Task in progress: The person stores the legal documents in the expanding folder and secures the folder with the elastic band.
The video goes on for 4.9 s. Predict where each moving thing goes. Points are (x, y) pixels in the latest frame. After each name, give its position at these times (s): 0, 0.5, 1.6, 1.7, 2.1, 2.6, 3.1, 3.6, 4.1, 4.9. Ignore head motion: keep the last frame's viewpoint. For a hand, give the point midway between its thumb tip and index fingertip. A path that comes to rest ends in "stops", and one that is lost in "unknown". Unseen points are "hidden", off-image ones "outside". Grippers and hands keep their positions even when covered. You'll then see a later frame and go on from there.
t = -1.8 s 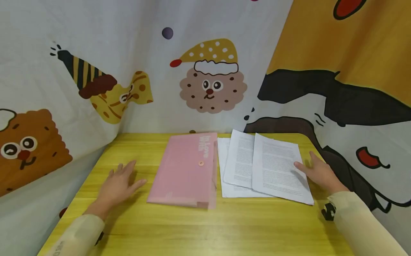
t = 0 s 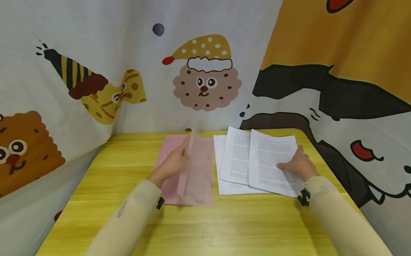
printed white document: (274, 162) (276, 162) (247, 142) (247, 141) (251, 141) (240, 151) (243, 152) (227, 171) (208, 170) (195, 173)
left hand: (190, 144) (179, 152) (182, 153) (182, 152) (185, 154) (185, 153) (182, 152) (189, 153) (192, 154) (194, 154)
right hand: (294, 157) (289, 160) (264, 142) (264, 141) (267, 144) (258, 152) (260, 153) (244, 165) (225, 164) (219, 168)

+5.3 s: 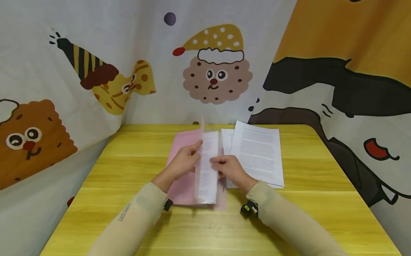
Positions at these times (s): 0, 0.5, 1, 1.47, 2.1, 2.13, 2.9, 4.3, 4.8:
printed white document: (257, 153) (257, 153) (257, 153) (257, 153) (255, 152) (255, 152) (263, 149) (279, 129) (277, 135)
left hand: (201, 147) (201, 147) (205, 152) (210, 155) (210, 155) (210, 155) (191, 139) (192, 145) (196, 151)
right hand: (212, 163) (234, 156) (297, 147) (289, 146) (274, 139) (273, 140) (273, 149) (288, 137) (282, 139)

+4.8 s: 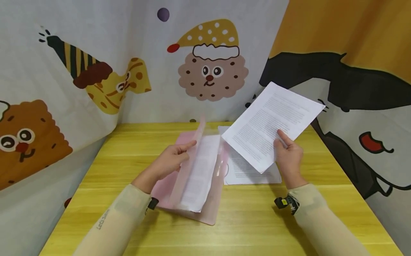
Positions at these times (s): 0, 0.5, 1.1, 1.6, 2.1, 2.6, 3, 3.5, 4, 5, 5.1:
printed white document: (272, 126) (241, 154) (240, 160) (241, 150) (252, 134) (298, 109) (265, 149) (256, 161) (276, 127) (226, 164) (227, 164)
left hand: (193, 149) (192, 144) (190, 142) stops
right hand: (279, 134) (252, 155) (251, 162) (251, 156) (265, 154) (304, 132) (281, 141) (270, 156) (287, 137) (238, 165) (239, 165)

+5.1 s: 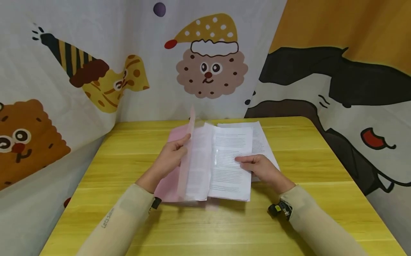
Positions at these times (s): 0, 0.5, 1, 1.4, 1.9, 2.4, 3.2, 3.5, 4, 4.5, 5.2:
pink expanding folder: (186, 165) (189, 165) (191, 164) (191, 164) (191, 165) (192, 167) (192, 170) (192, 170) (192, 170) (187, 167) (183, 168)
printed white document: (227, 161) (224, 163) (219, 164) (219, 164) (216, 165) hidden hidden hidden hidden hidden hidden
printed white document: (260, 148) (260, 148) (260, 148) (260, 148) (260, 148) (260, 148) (260, 148) (241, 154) (239, 151) (246, 153) (278, 136)
left hand: (189, 140) (194, 142) (195, 140) (196, 140) (196, 141) (198, 143) (207, 152) (207, 153) (206, 152) (187, 141) (182, 141)
right hand: (239, 162) (234, 164) (217, 164) (224, 163) (221, 163) (263, 145) (271, 144) (258, 145) (258, 136) (256, 147) (290, 145)

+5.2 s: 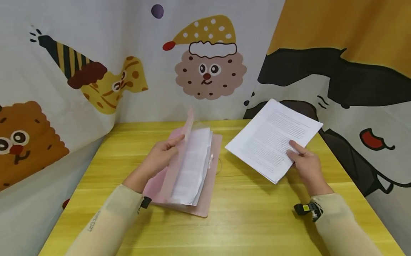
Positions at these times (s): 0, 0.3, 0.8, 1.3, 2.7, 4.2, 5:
pink expanding folder: (182, 169) (182, 172) (183, 171) (182, 172) (187, 167) stops
printed white document: (274, 139) (272, 132) (253, 143) (262, 140) (231, 170) (227, 161) (223, 167)
left hand: (181, 142) (183, 146) (187, 145) (181, 144) (191, 141) (191, 141) (194, 141)
right hand: (289, 146) (285, 141) (268, 148) (278, 147) (248, 165) (237, 157) (241, 156)

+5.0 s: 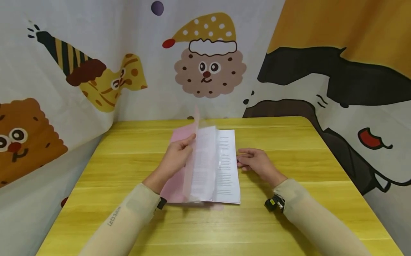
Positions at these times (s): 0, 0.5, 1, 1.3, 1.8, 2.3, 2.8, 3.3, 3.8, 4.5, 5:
left hand: (194, 140) (196, 140) (196, 141) (202, 144) (205, 170) (206, 168) stops
right hand: (240, 155) (224, 155) (221, 158) (230, 154) (236, 153) (230, 154) (240, 153) (235, 156) (231, 150) (238, 148) (227, 150)

